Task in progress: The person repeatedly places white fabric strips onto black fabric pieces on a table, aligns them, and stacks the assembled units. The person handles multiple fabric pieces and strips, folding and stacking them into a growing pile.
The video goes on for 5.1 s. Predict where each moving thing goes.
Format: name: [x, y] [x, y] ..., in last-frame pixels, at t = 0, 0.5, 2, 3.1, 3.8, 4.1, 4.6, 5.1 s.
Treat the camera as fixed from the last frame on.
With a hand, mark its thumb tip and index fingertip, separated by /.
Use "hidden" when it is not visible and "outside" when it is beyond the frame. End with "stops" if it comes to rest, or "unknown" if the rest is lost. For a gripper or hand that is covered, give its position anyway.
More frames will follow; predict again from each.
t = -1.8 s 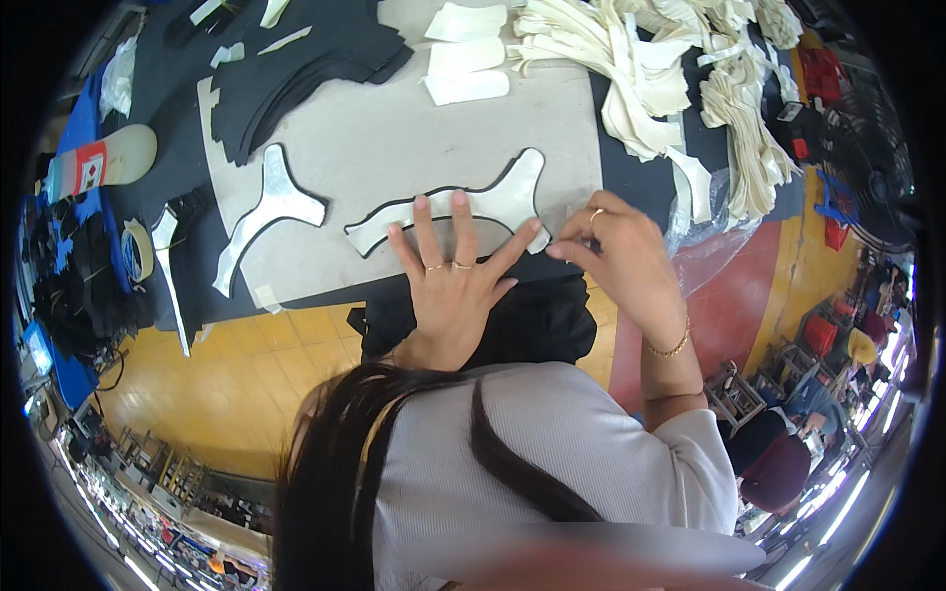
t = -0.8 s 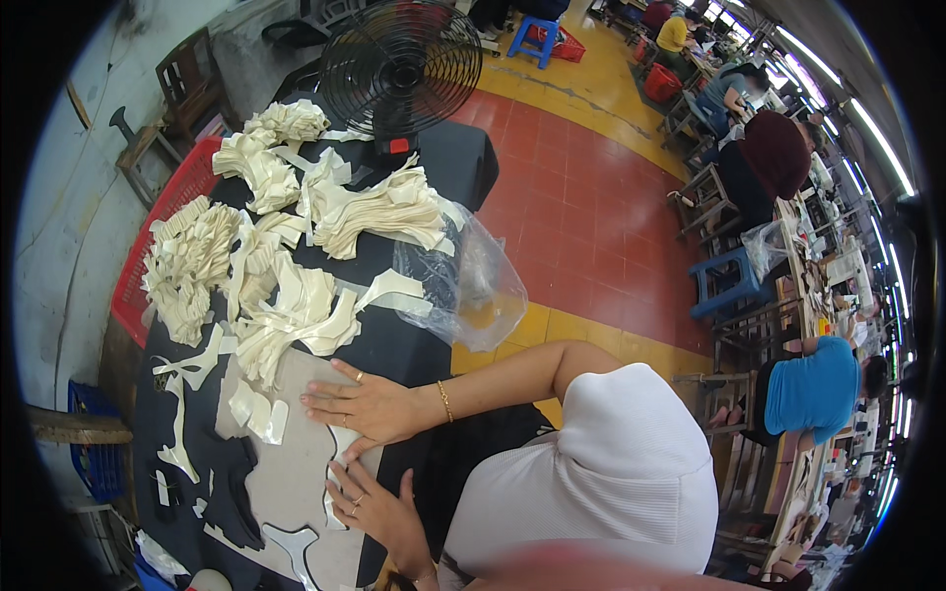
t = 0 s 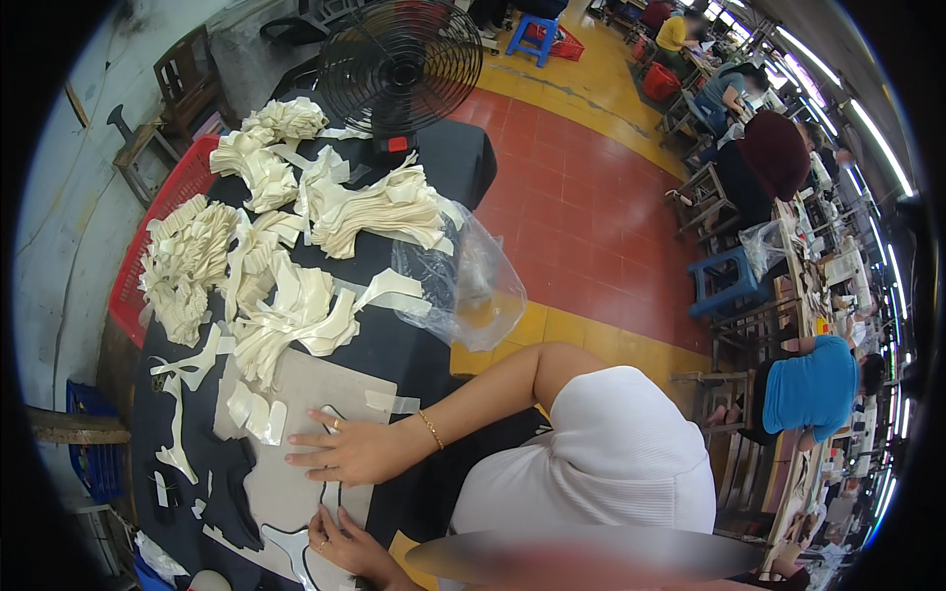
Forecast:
Y-shaped black fabric piece with white strip attached: [331, 489] [337, 501] [290, 548] stops
Y-shaped white fabric strip: hidden hidden [347, 420] [381, 416] [352, 458] [354, 457] [354, 456] [362, 442]
Y-shaped black fabric piece: hidden hidden hidden [370, 431] [338, 465] [338, 465] [337, 465] [346, 446]
left hand: [339, 509]/[319, 505] [338, 508]/[323, 506] [285, 561]/[269, 562] [350, 465]/[330, 458] [405, 495]/[367, 492] [405, 495]/[371, 491] [403, 485]/[363, 486] [405, 472]/[344, 481]
right hand: [347, 491]/[313, 476] [341, 495]/[329, 494] [328, 420]/[325, 420] [361, 382]/[360, 389] [339, 469]/[353, 460] [341, 467]/[353, 458] [337, 472]/[353, 460] [350, 447]/[357, 435]

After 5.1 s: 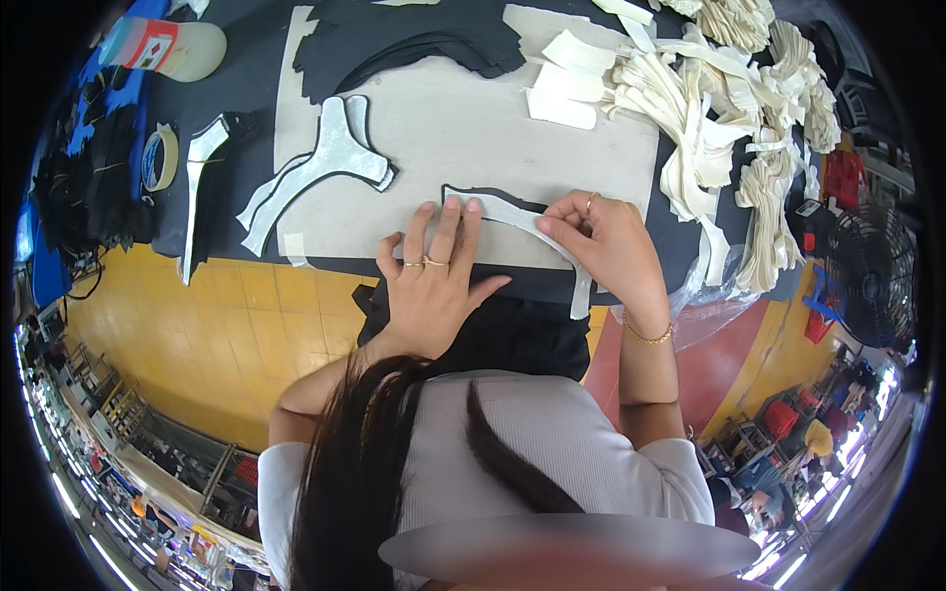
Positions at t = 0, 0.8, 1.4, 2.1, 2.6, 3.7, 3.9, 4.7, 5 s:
Y-shaped black fabric piece: [532, 207] [533, 206] [548, 211] [558, 217] [554, 213] [535, 204] [537, 203] [521, 214] [565, 228]
left hand: [498, 278]/[473, 207] [515, 274]/[509, 209] [529, 277]/[536, 222] [532, 289]/[541, 227] [522, 287]/[558, 243] [512, 282]/[540, 231] [527, 282]/[547, 224] [530, 296]/[557, 262] [533, 241]/[564, 214]
right hand: [540, 220]/[551, 222] [540, 214]/[553, 216] [553, 223]/[571, 206] [579, 237]/[606, 178] [577, 252]/[611, 193] [573, 202]/[601, 176] [595, 244]/[603, 226] [574, 256]/[587, 249] [574, 256]/[585, 251]

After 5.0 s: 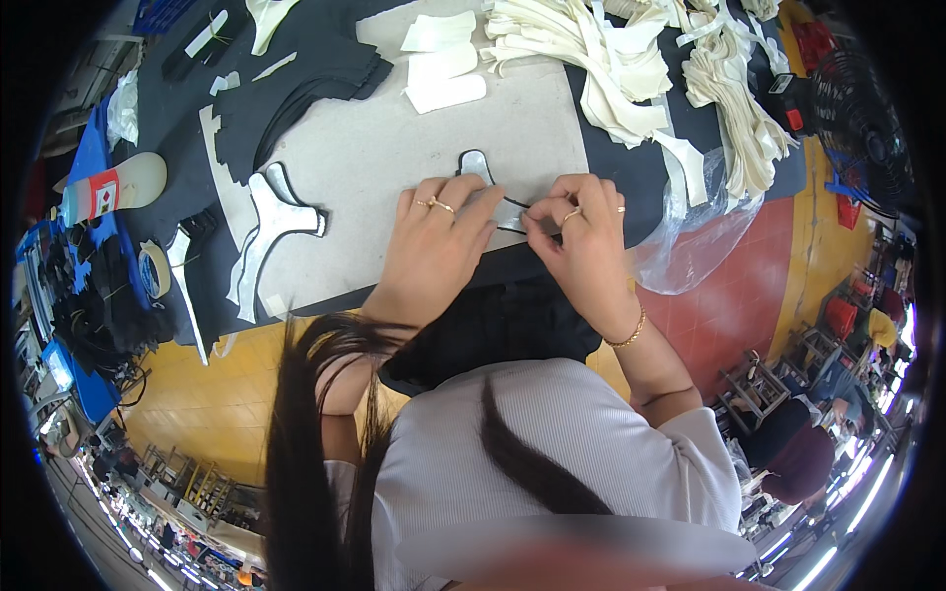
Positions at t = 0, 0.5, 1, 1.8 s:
Y-shaped white fabric strip: [495, 210] [499, 214] [514, 220] [500, 222]
left hand: [483, 226]/[500, 189] [492, 232]/[506, 204] [507, 236]/[517, 207] [505, 243]/[499, 205]

